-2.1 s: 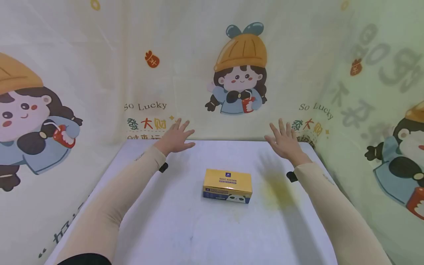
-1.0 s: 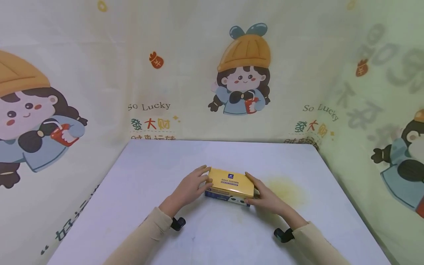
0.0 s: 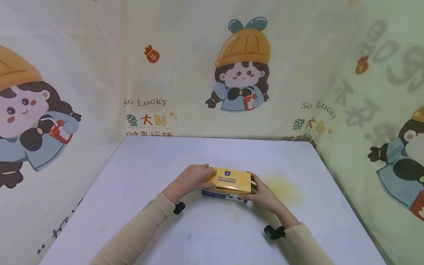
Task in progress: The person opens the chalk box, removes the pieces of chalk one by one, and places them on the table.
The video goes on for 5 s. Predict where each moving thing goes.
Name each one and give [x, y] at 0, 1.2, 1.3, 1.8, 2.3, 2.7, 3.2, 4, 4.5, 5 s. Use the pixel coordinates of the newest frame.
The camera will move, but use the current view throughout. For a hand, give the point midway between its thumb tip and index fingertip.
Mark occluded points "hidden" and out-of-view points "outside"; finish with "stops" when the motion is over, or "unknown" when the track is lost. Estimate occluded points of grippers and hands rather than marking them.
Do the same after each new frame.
left hand: [214, 184] [210, 161] [210, 160] [210, 160] [213, 171] [211, 168] [203, 156] [192, 167] [212, 167] [221, 171]
right hand: [243, 185] [243, 185] [243, 185] [243, 185] [244, 184] [249, 173] [262, 164] [262, 177] [250, 176] [246, 177]

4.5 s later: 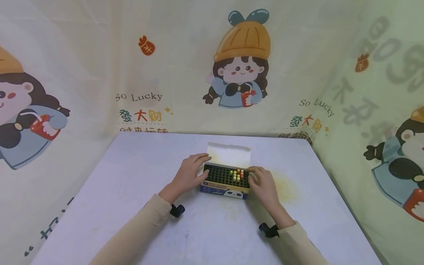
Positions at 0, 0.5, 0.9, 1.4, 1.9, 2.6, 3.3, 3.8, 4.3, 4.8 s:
left hand: [210, 166] [219, 170] [224, 173] stops

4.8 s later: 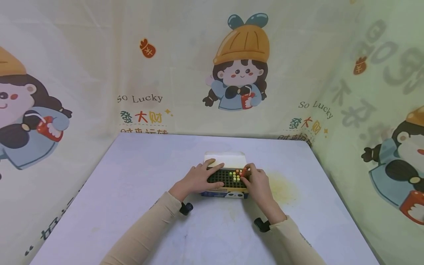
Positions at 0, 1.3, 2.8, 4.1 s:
orange-red chalk stick: [244, 171] [246, 169] [249, 166] [271, 158]
right hand: [243, 175] [242, 170] [247, 166] [271, 157]

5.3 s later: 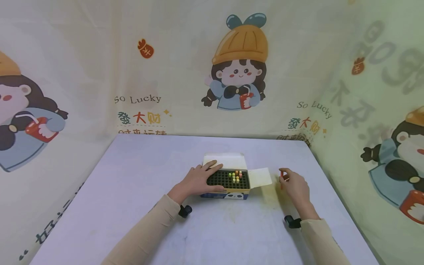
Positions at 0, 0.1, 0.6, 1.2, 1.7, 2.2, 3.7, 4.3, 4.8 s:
orange-red chalk stick: [282, 175] [283, 176] [285, 177] [286, 183] [287, 184] [287, 184] [288, 188] stops
right hand: [282, 175] [282, 176] [285, 178] [290, 180] [290, 182] [290, 181] [251, 165] [240, 179] [239, 177]

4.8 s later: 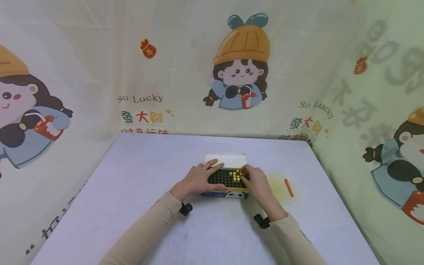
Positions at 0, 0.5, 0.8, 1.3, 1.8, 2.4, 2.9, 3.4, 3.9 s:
right hand: [240, 177] [240, 176] [239, 175] [242, 168] [243, 168] [243, 171] [241, 171] stops

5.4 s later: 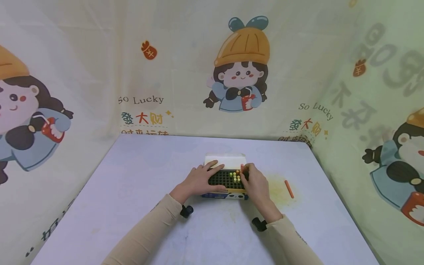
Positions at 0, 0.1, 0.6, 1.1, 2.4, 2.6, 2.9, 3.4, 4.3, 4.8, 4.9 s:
pink chalk stick: [242, 169] [242, 169] [243, 167] [245, 165] [251, 165] [253, 165] [257, 165] [263, 169] [274, 184] [276, 184] [277, 186]
right hand: [242, 173] [242, 173] [243, 171] [245, 168] [252, 168] [253, 168] [257, 169] [265, 172] [275, 186] [279, 189] [280, 189]

